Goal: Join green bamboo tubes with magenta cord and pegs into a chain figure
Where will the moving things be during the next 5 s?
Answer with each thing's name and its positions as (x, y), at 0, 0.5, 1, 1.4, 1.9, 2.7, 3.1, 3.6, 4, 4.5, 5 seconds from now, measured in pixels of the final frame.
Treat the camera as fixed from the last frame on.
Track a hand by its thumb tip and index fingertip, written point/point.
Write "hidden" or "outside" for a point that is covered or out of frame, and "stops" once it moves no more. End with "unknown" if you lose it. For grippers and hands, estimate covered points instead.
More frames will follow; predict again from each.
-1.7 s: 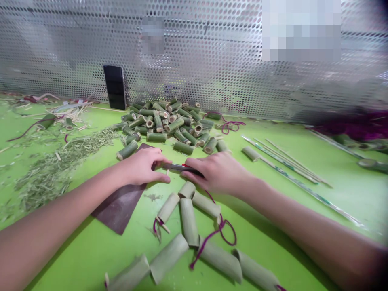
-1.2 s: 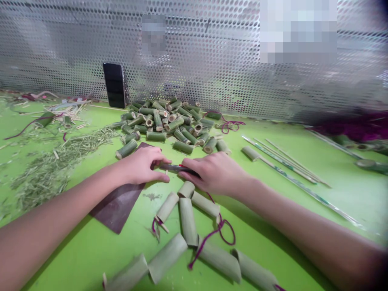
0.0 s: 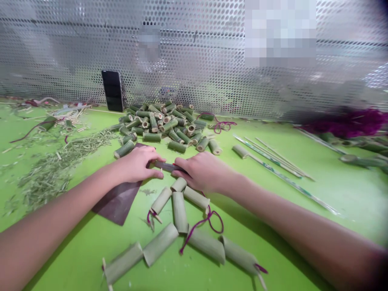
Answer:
red and black utility knife: (178, 169) (199, 152) (245, 182) (253, 186) (268, 194) stops
small bamboo peg: (161, 169) (163, 165) (169, 159) hidden hidden (178, 182) (200, 209) (211, 236) (199, 214) (209, 240) (208, 226)
magenta cord: (209, 216) (209, 216) (209, 216) (209, 216) (192, 211) (225, 189) (217, 193) (197, 209) (203, 230) (210, 251) (203, 232)
left hand: (164, 175)/(163, 163) (165, 176)/(166, 161) (167, 162)/(174, 154) (192, 192)/(207, 178) (153, 159)/(160, 157) (182, 185)/(177, 189) (212, 224)/(196, 228) (232, 275)/(211, 219) (214, 231)/(206, 213) (225, 254)/(213, 218) (211, 234)/(209, 226)
right hand: (175, 171)/(179, 170) (195, 152)/(202, 154) (232, 179)/(238, 181) (216, 183)/(216, 191) (198, 215)/(193, 214) (233, 195)/(232, 212) (222, 200)/(222, 217) (211, 235)/(211, 246) (211, 238)/(217, 253) (215, 232)/(215, 238) (215, 223)/(207, 229)

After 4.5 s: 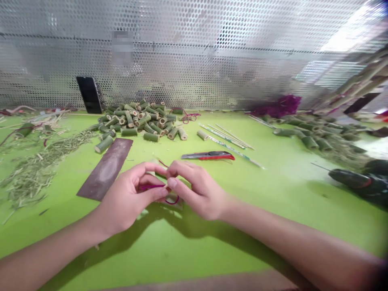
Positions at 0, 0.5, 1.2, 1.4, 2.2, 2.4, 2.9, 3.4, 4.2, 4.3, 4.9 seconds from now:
small bamboo peg: (166, 187) (165, 178) (164, 178) (163, 178) (161, 180) (160, 187) (160, 188) (161, 190) (170, 185) (170, 185) (163, 173)
magenta cord: (169, 196) (165, 186) (163, 184) (163, 185) (165, 188) (165, 190) (168, 191) (168, 196) (165, 193) (166, 193) (161, 180)
left hand: (174, 191)/(170, 174) (166, 181)/(166, 178) (163, 186)/(169, 187) (163, 187)/(170, 189) (164, 189)/(175, 196) (162, 196)/(174, 199) (164, 198)/(172, 199) (164, 198)/(170, 200) (164, 192)/(166, 184) (165, 191)/(165, 183) (163, 177)/(165, 168)
right hand: (167, 179)/(171, 186) (170, 176)/(167, 183) (169, 174)/(166, 184) (168, 173)/(168, 184) (166, 171)/(171, 187) (167, 172)/(174, 191) (167, 171)/(181, 197) (162, 180)/(172, 196) (160, 185)/(169, 196) (160, 183)/(169, 196) (161, 185)/(167, 188)

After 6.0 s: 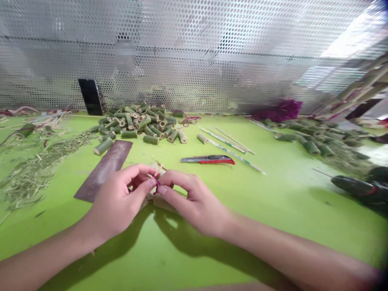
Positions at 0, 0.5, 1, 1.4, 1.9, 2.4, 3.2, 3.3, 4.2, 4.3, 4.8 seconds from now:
magenta cord: (157, 184) (160, 182) (164, 184) (162, 188) (159, 190) (161, 193) (159, 181) (159, 181) (161, 184) stops
left hand: (159, 179)/(161, 178) (160, 182)/(161, 181) (165, 184)/(166, 186) (161, 182)/(161, 185) (165, 180)/(155, 190) (166, 185)/(161, 179) (163, 182)/(157, 172) (163, 182)/(156, 171) (163, 182)/(160, 174) (162, 182)/(159, 177) (161, 186)/(167, 183)
right hand: (159, 187)/(163, 198) (162, 183)/(168, 194) (172, 188)/(177, 199) (170, 195)/(173, 205) (167, 198)/(169, 207) (168, 195)/(166, 200) (161, 181)/(163, 185) (162, 181)/(160, 184) (160, 183)/(159, 187) (160, 185)/(161, 189) (163, 184)/(164, 189)

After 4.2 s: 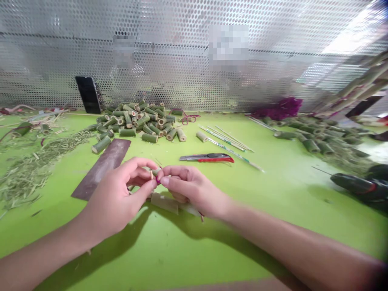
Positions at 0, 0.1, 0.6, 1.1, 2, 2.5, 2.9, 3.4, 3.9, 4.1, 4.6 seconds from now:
small bamboo peg: (152, 178) (152, 178) hidden hidden (155, 174) (154, 189) (151, 189) (158, 189) (157, 191) (151, 189) (153, 192)
magenta cord: (158, 182) (158, 184) (159, 182) (160, 183) (158, 173) (156, 184) (152, 187) (158, 184) (162, 188) (156, 191) (165, 196)
left hand: (160, 181)/(158, 172) (159, 180)/(156, 175) (158, 185)/(164, 181) (156, 183)/(159, 183) (146, 172)/(143, 191) (146, 190)/(142, 199) (139, 186)/(136, 196) (144, 191)/(140, 202) (145, 188)/(135, 208) (148, 185)/(137, 206) (149, 172)/(140, 197)
right hand: (157, 181)/(156, 186) (157, 183)/(158, 187) (159, 183)/(161, 187) (158, 182)/(162, 188) (163, 168)/(167, 175) (159, 176)/(163, 186) (157, 188)/(160, 194) (159, 178)/(162, 185) (162, 170)/(162, 173) (156, 185)/(156, 182) (158, 192)/(156, 197)

